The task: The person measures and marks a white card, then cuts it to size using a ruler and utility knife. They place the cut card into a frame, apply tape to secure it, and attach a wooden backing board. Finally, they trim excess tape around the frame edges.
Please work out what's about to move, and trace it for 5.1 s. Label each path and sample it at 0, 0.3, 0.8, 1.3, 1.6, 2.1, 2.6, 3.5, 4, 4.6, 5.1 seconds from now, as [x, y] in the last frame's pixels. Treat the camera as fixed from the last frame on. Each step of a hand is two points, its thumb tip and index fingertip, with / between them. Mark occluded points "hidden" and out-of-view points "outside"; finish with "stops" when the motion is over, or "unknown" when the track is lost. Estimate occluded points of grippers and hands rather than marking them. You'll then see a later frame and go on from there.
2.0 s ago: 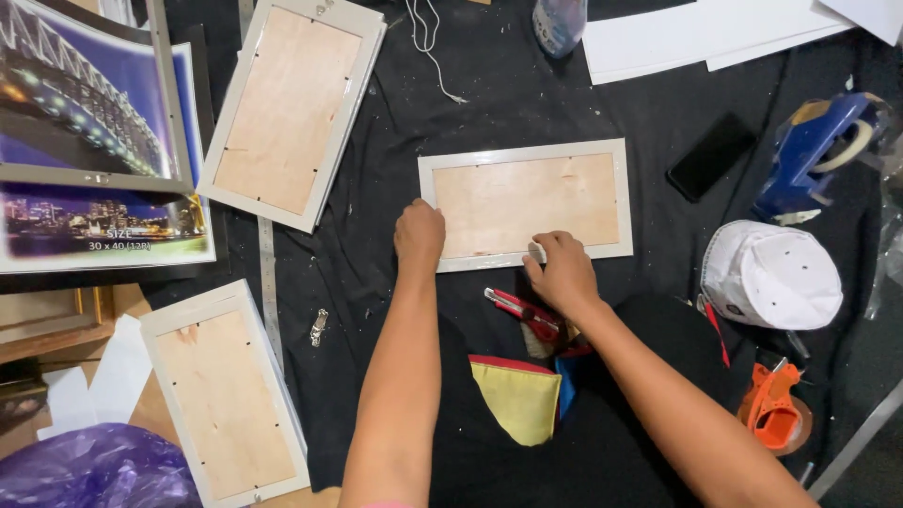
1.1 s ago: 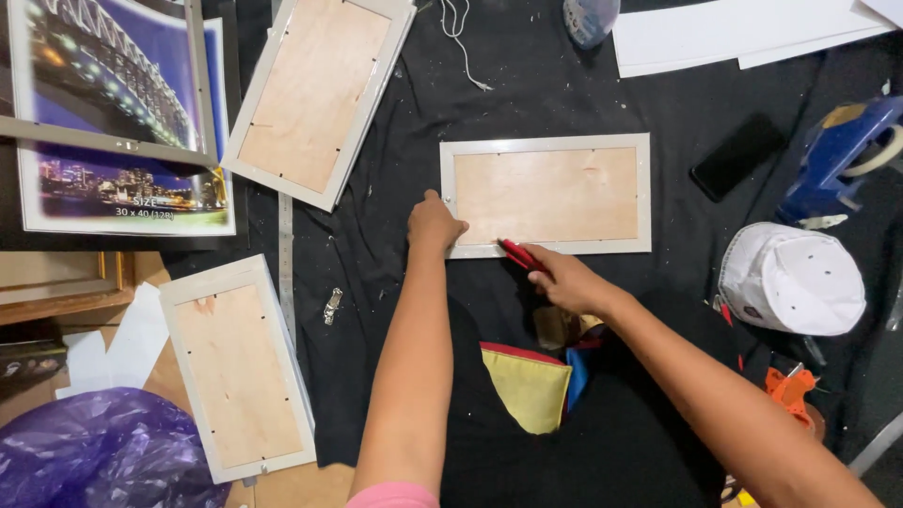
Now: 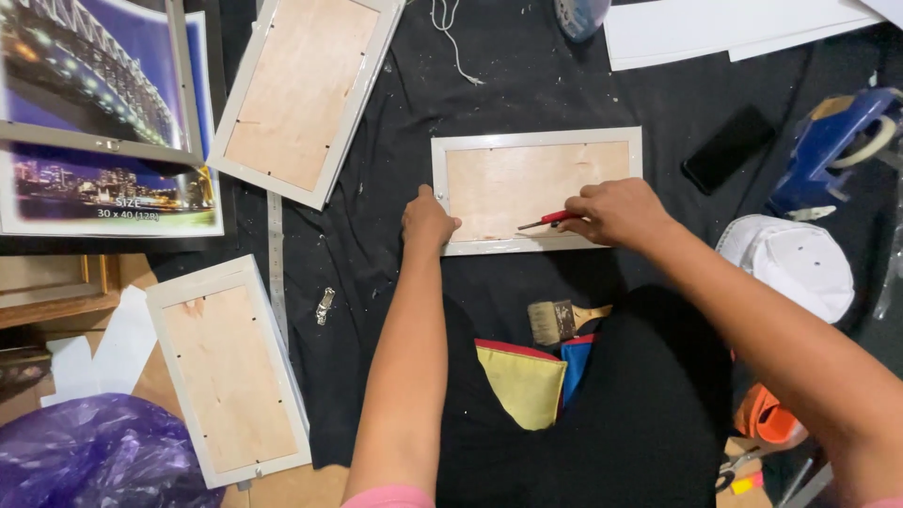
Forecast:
red utility knife: [559, 217] [609, 225] [599, 235] [592, 236] [635, 226] [679, 238] [666, 212] [648, 222] [616, 236] [574, 262] [573, 262]
white picture frame: [538, 190] [540, 193] [544, 196] [544, 197] [545, 195] [548, 200] [547, 202] [542, 202] [546, 208] stops
wooden backing board: [538, 190] [540, 193] [543, 196] [543, 197] [544, 195] [546, 199] [545, 202] [541, 202] [546, 208] stops
left hand: [454, 223]/[427, 199] [457, 225]/[430, 200] [460, 227]/[430, 202] [461, 228]/[431, 203] [462, 227]/[432, 202] [464, 229]/[434, 204] [476, 233]/[433, 210] [472, 225]/[434, 208] [478, 244]/[440, 200] [510, 243]/[507, 190] [515, 247]/[509, 193]
right hand: [564, 224]/[577, 213] [617, 231]/[628, 221] [605, 239]/[616, 228] [600, 241]/[608, 228] [643, 237]/[654, 225] [690, 246]/[700, 231] [663, 228]/[672, 233] [647, 241]/[656, 245] [608, 242]/[605, 250] [572, 265]/[574, 260] [581, 273]/[567, 252]

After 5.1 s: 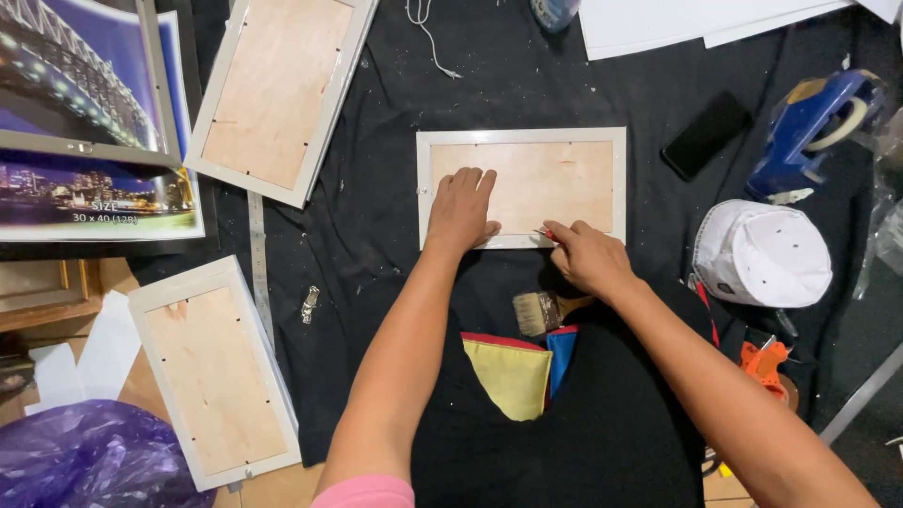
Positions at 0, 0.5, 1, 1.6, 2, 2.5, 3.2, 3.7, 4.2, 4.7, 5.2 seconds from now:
red utility knife: [556, 240] [544, 243] [570, 228] [628, 209] [628, 214] [511, 235] [458, 238] [458, 240] [459, 238] [461, 236] [472, 231]
white picture frame: [522, 188] [520, 189] [518, 184] [517, 188] [514, 189] [513, 180] [512, 178] [510, 174] [508, 172] [514, 170] [505, 163]
wooden backing board: [522, 188] [520, 189] [518, 184] [517, 189] [514, 189] [510, 176] [510, 176] [510, 176] [510, 176] [514, 170] [505, 163]
left hand: [498, 226]/[491, 172] [506, 238]/[503, 178] [512, 248]/[509, 181] [516, 233]/[509, 185] [517, 234]/[508, 178] [403, 170]/[396, 170] [406, 194]/[403, 187] [404, 190]/[402, 175] [405, 192]/[401, 174] [426, 214]/[439, 170] [435, 180]/[442, 161]
right hand: [564, 249]/[550, 230] [551, 246]/[535, 233] [553, 239]/[537, 219] [616, 219]/[619, 216] [620, 226]/[625, 210] [502, 243]/[505, 224] [461, 247]/[457, 233] [465, 252]/[457, 231] [465, 249]/[454, 225] [465, 244]/[457, 215] [475, 248]/[479, 222]

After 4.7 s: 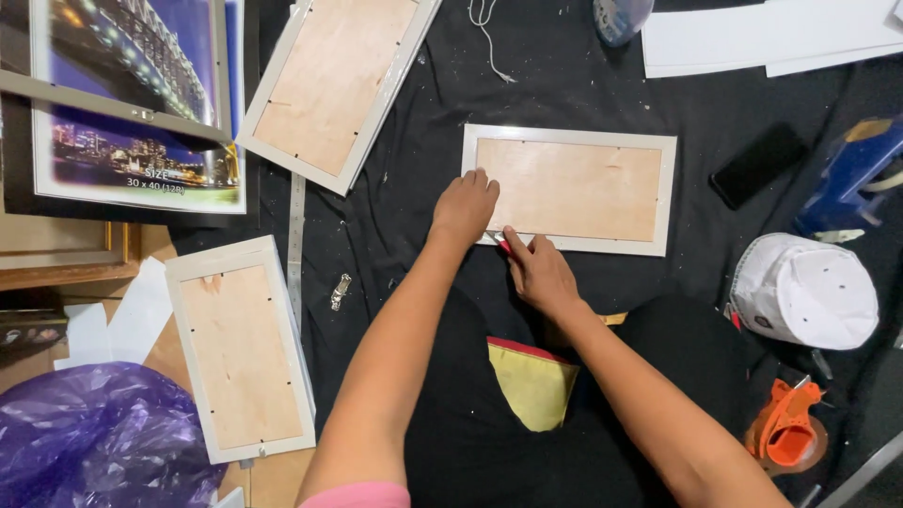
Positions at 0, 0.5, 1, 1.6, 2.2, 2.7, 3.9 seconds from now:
red utility knife: [508, 250] [520, 246] [567, 263] [636, 264] [633, 262] [652, 252] [615, 122]
left hand: [472, 225]/[489, 183] [484, 192]/[494, 173] [484, 214]/[501, 179] [485, 204]/[498, 170] [487, 199]/[496, 160] [494, 199]/[469, 173] [490, 188]/[473, 184]
right hand: [510, 259]/[505, 229] [521, 264]/[527, 237] [566, 280]/[576, 258] [626, 244]/[633, 250] [623, 242]/[626, 250] [640, 234]/[654, 243] [624, 125]/[613, 115]

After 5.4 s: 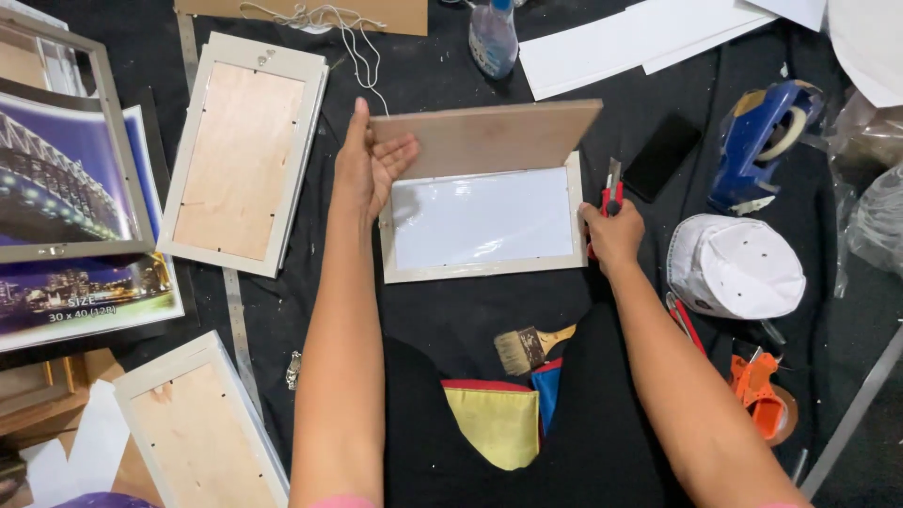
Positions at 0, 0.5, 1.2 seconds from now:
red utility knife: [612, 196] [594, 205] [640, 211]
white picture frame: [483, 217] [482, 219] [506, 213]
wooden backing board: [483, 138] [476, 122] [487, 117]
left hand: [367, 107]/[393, 125] [409, 118]/[364, 103] [458, 231]/[424, 228]
right hand: [586, 207]/[600, 215] [572, 227]/[598, 215] [526, 244]/[536, 228]

